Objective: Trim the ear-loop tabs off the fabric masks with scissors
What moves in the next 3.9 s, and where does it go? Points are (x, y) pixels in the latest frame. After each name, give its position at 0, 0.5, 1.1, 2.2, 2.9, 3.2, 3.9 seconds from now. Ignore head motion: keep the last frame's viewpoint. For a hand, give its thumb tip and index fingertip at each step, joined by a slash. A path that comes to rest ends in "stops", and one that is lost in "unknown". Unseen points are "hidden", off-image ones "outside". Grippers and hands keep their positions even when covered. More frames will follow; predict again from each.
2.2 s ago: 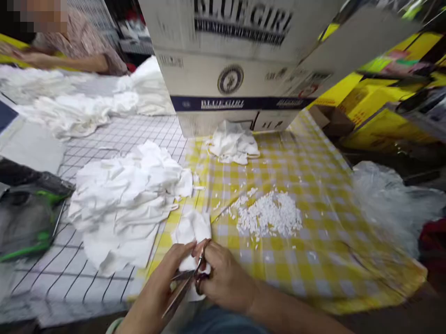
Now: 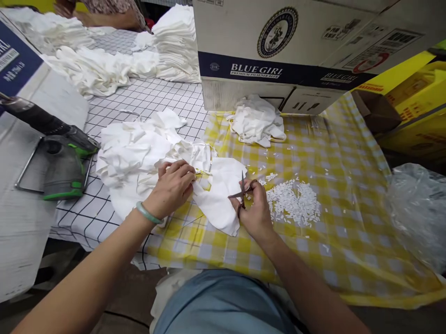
metal scissors: (243, 193) (239, 170) (240, 204) (263, 231) (279, 237) (300, 236) (256, 208)
white fabric mask: (222, 193) (222, 189) (226, 191) (237, 186) (243, 192) (238, 194) (229, 205)
left hand: (191, 182)/(196, 184) (193, 211)/(201, 220) (220, 197)/(225, 211) (256, 222)/(262, 235) (277, 221)/(282, 236) (275, 251)/(272, 257) (221, 176)/(223, 180)
right hand: (231, 198)/(242, 188) (218, 183)/(224, 178) (222, 217)/(235, 211) (249, 243)/(271, 247) (270, 238)/(289, 254) (282, 235)/(288, 238) (242, 208)/(249, 202)

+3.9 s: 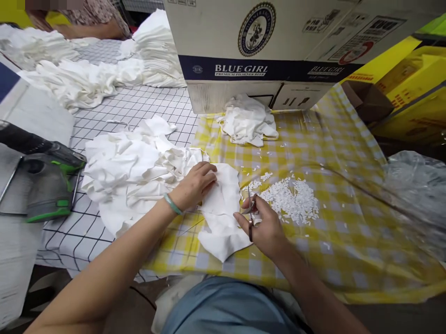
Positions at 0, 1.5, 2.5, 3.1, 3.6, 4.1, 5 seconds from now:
metal scissors: (250, 212) (254, 230) (259, 231) (290, 235) (206, 216) (304, 48) (200, 146)
white fabric mask: (223, 212) (221, 200) (227, 204) (231, 207) (180, 213) (247, 104) (246, 118)
left hand: (213, 181)/(216, 185) (239, 219)/(245, 232) (253, 223)/(260, 237) (235, 222)/(239, 240) (130, 205)/(147, 210) outside (215, 196)/(214, 201)
right hand: (236, 213)/(243, 207) (238, 244)/(261, 243) (249, 241)/(270, 250) (266, 245)/(276, 234) (200, 231)/(197, 218) (271, 72)/(279, 67) (205, 157)/(206, 152)

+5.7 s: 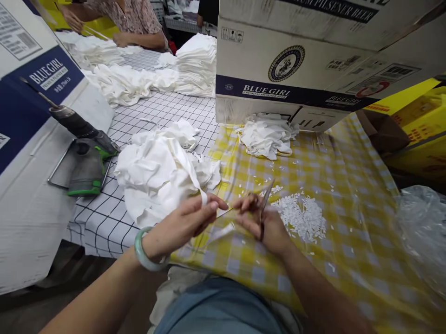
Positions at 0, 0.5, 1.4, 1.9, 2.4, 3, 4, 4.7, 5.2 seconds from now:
metal scissors: (263, 206) (227, 186) (249, 197) (207, 186) (253, 235) (258, 241) (301, 250) (232, 211) (244, 208)
white fabric mask: (192, 176) (205, 185) (217, 187) (211, 181) (217, 197) (220, 202) (231, 229) (219, 218) (225, 231)
left hand: (219, 202)/(223, 208) (229, 254)/(235, 249) (218, 229)/(224, 239) (202, 220)/(213, 227) (237, 222)/(244, 235) (249, 232)/(255, 241) (284, 254)/(294, 264) (215, 200)/(212, 205) (230, 202)/(237, 222)
right hand: (234, 222)/(243, 217) (210, 202)/(213, 195) (240, 206)/(237, 199) (185, 204)/(195, 204) (237, 252)/(257, 247) (244, 257)/(268, 259) (276, 259)/(272, 256) (220, 214)/(220, 205) (222, 222)/(221, 223)

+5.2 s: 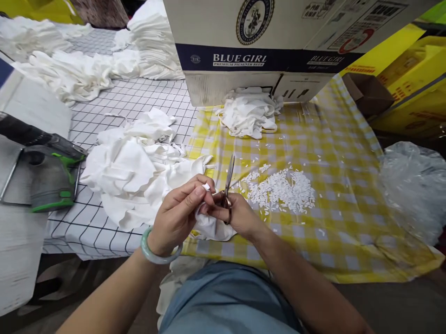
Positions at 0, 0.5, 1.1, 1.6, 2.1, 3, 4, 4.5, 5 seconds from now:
metal scissors: (226, 192) (251, 221) (254, 228) (261, 229) (282, 235) (264, 121) (236, 200) (233, 183) (252, 209)
white fabric mask: (209, 219) (209, 202) (212, 199) (212, 201) (221, 215) (246, 110) (246, 110) hidden hidden
white fabric mask: hidden hidden hidden hidden hidden hidden (185, 180) (201, 190) (199, 193)
left hand: (204, 189)/(214, 208) (235, 207)/(241, 223) (243, 216)/(249, 231) (251, 216)/(253, 231) (219, 229)/(214, 239) (261, 127)/(258, 110) (167, 185)/(170, 191) (208, 205)/(209, 221) (231, 201)/(237, 211)
right hand: (201, 211)/(205, 211) (234, 244)/(258, 239) (238, 248)/(265, 245) (245, 244)/(268, 250) (257, 239)/(257, 217) (255, 129)/(254, 130) (216, 203)/(230, 193) (216, 190)/(228, 181) (236, 220)/(248, 212)

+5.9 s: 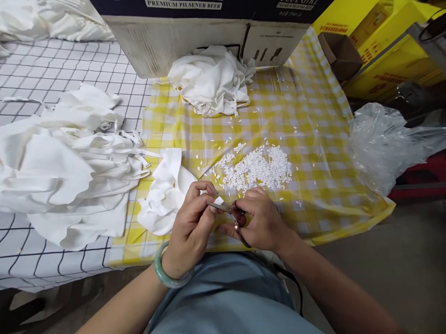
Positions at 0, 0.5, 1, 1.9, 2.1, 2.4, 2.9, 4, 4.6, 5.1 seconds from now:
metal scissors: (231, 212) (245, 209) (231, 194) (160, 38) (177, 83) (190, 125) (164, 177) (159, 201) (203, 218) (204, 219)
white fabric mask: (165, 193) (178, 193) (135, 229) (111, 195) (137, 161) (144, 163) (129, 165) (127, 169) (151, 166) (159, 166)
left hand: (215, 203)/(223, 214) (235, 200)/(240, 212) (23, 244)/(22, 283) (53, 153)/(72, 154) (63, 124)/(66, 117) (135, 204)/(125, 206) (119, 236)/(135, 237) (114, 218)/(139, 225) (172, 212)/(185, 229) (184, 216)/(197, 233)
right hand: (218, 227)/(242, 224) (234, 217)/(258, 225) (218, 198)/(222, 186) (114, 123)/(138, 98) (159, 109)/(171, 99) (172, 143)/(187, 133) (163, 191)/(155, 184) (121, 230)/(148, 216) (180, 248)/(211, 229) (184, 248)/(218, 233)

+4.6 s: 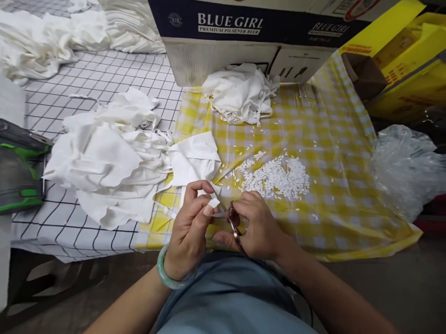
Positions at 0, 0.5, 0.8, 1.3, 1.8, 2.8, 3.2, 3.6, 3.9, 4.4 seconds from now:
metal scissors: (229, 215) (230, 216) (233, 215) (269, 212) (202, 212) (186, 150) (248, 269) (218, 192) (228, 177) (211, 196)
white fabric mask: (194, 162) (201, 163) (203, 163) (213, 171) (202, 170) (233, 85) (233, 85) hidden hidden hidden
white fabric mask: hidden hidden hidden hidden hidden hidden (166, 199) (181, 190) (186, 192) (181, 187)
left hand: (208, 204)/(215, 221) (218, 209)/(226, 226) (222, 208)/(229, 224) (256, 209)/(254, 225) (184, 189)/(200, 169) (183, 179)/(188, 176) (173, 182)/(173, 178) (195, 232)/(191, 220) (184, 220)/(188, 226) (179, 215)/(197, 222)
right hand: (209, 238)/(235, 227) (213, 239)/(241, 230) (218, 233)/(244, 231) (257, 219)/(273, 231) (211, 215)/(208, 208) (193, 161)/(194, 157) (240, 283)/(243, 266) (200, 210)/(205, 199) (209, 187)/(206, 176) (181, 214)/(193, 209)

